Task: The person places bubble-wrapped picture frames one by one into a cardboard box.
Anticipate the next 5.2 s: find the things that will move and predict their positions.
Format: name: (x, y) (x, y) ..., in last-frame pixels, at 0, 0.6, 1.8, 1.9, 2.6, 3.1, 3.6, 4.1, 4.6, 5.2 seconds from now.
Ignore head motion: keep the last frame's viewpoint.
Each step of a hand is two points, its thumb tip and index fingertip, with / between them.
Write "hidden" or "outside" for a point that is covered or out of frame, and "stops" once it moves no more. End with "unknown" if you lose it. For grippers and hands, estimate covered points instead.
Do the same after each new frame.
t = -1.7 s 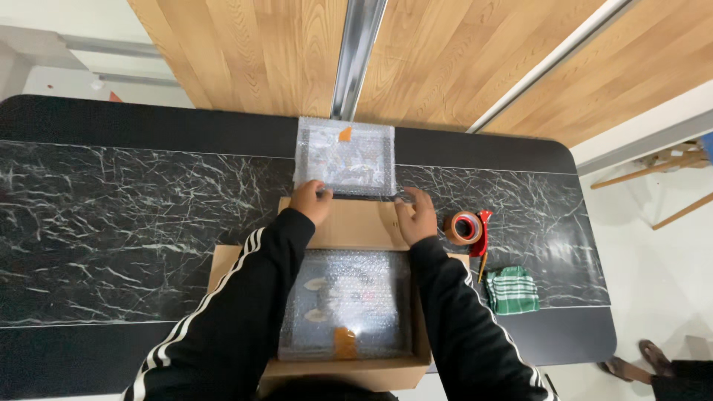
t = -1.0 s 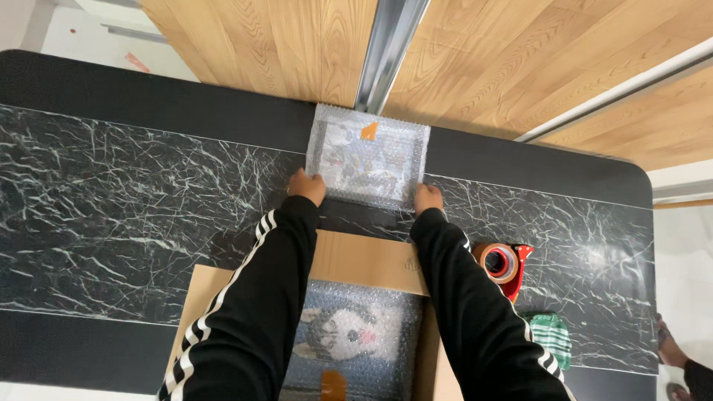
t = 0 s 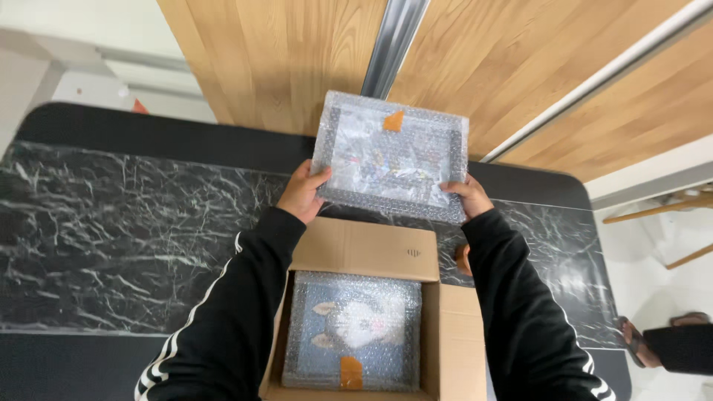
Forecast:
bubble-wrapped picture frame with dark border: (390, 157) (373, 274) (371, 329) (373, 333) (374, 337) (382, 335) (401, 387) (409, 365) (394, 320) (371, 332)
left hand: (332, 168)/(325, 163) (297, 262)/(305, 254) (340, 305)/(341, 287) (338, 310)/(338, 293) (327, 333)/(323, 305) (325, 341)/(323, 299) (323, 348)/(342, 329) (329, 341)/(334, 324) (339, 348)/(336, 332) (348, 382)/(341, 377)
right hand: (441, 188)/(442, 174) (427, 279)/(437, 277) (411, 324)/(412, 310) (412, 328)/(412, 312) (413, 331)/(413, 318) (425, 345)/(430, 316) (457, 377)/(444, 355) (456, 371)/(453, 338) (456, 321)/(454, 297) (417, 364)/(413, 333)

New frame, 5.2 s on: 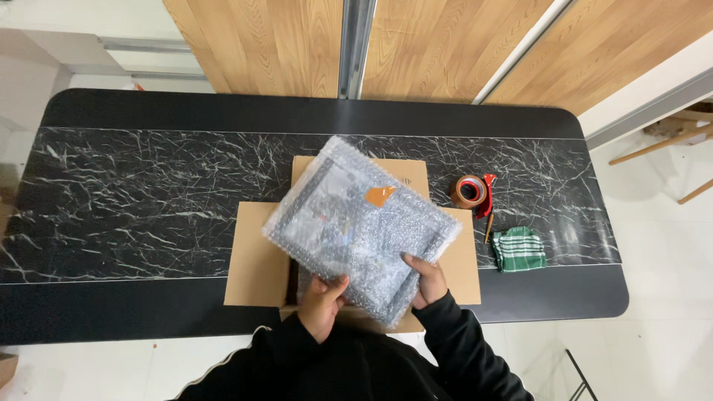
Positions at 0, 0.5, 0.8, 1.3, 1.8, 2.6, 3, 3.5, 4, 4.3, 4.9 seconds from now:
bubble-wrapped picture frame with dark border: (362, 232) (368, 246) (363, 255) (356, 254) (363, 246) (365, 251) (359, 254) stops
left hand: (348, 278)/(341, 274) (268, 254)/(288, 246) (303, 247)/(305, 236) (299, 247)/(300, 241) (298, 252)/(294, 245) (301, 247)/(294, 242) (303, 251)/(303, 256) (321, 255)/(305, 225) (350, 243)/(338, 212) (320, 238)/(307, 218) (303, 223)/(300, 235)
right hand: (406, 257)/(403, 236) (432, 237)/(427, 228) (422, 240)/(417, 235) (413, 239)/(411, 233) (433, 250)/(435, 235) (431, 246)/(429, 234) (415, 249)/(416, 243) (396, 250)/(413, 223) (355, 246)/(374, 213) (394, 237)/(417, 220) (412, 218)/(414, 229)

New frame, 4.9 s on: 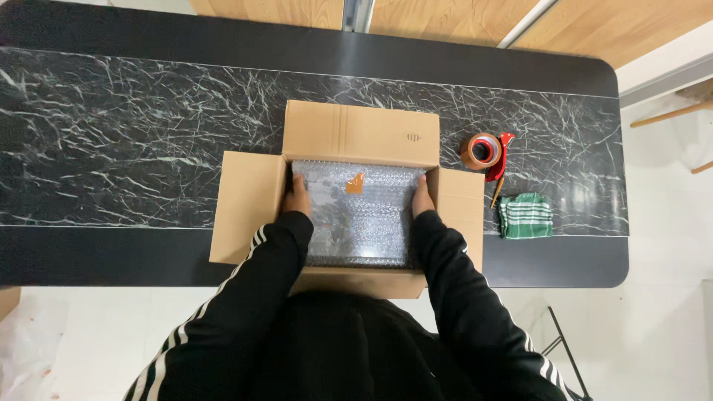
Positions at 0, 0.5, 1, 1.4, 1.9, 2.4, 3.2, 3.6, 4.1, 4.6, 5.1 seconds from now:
left hand: (298, 174)/(295, 186) (293, 169)/(291, 185) (312, 215)/(291, 193) (309, 230)/(295, 200) (277, 264)/(216, 244) (275, 238)/(265, 239) (276, 257)/(271, 232) (284, 289)/(275, 236) (311, 263)/(301, 232) (280, 290)/(294, 271) (292, 303)/(295, 273)
right hand: (418, 174)/(419, 186) (417, 177)/(419, 192) (387, 221)/(415, 202) (383, 222)/(415, 200) (463, 266)/(486, 257) (445, 238)/(457, 240) (434, 247)/(442, 232) (430, 251)/(436, 227) (402, 258)/(414, 230) (444, 268)/(419, 247) (426, 286)/(419, 247)

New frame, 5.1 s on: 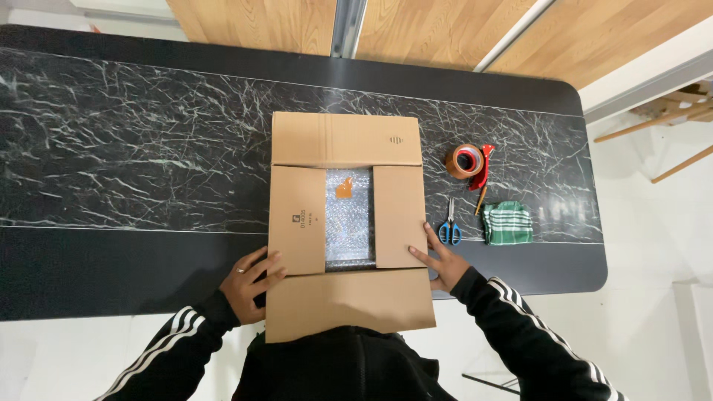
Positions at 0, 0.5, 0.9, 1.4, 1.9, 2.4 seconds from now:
left hand: (283, 305)/(287, 274) (280, 275)/(280, 268) (292, 249)/(275, 237) (324, 198)/(290, 153) (325, 117)/(312, 117) (333, 128)/(327, 133)
right hand: (415, 289)/(408, 250) (415, 268)/(414, 247) (416, 250)/(419, 239) (410, 235)/(419, 235) (417, 244)/(428, 228) (393, 256)/(399, 232)

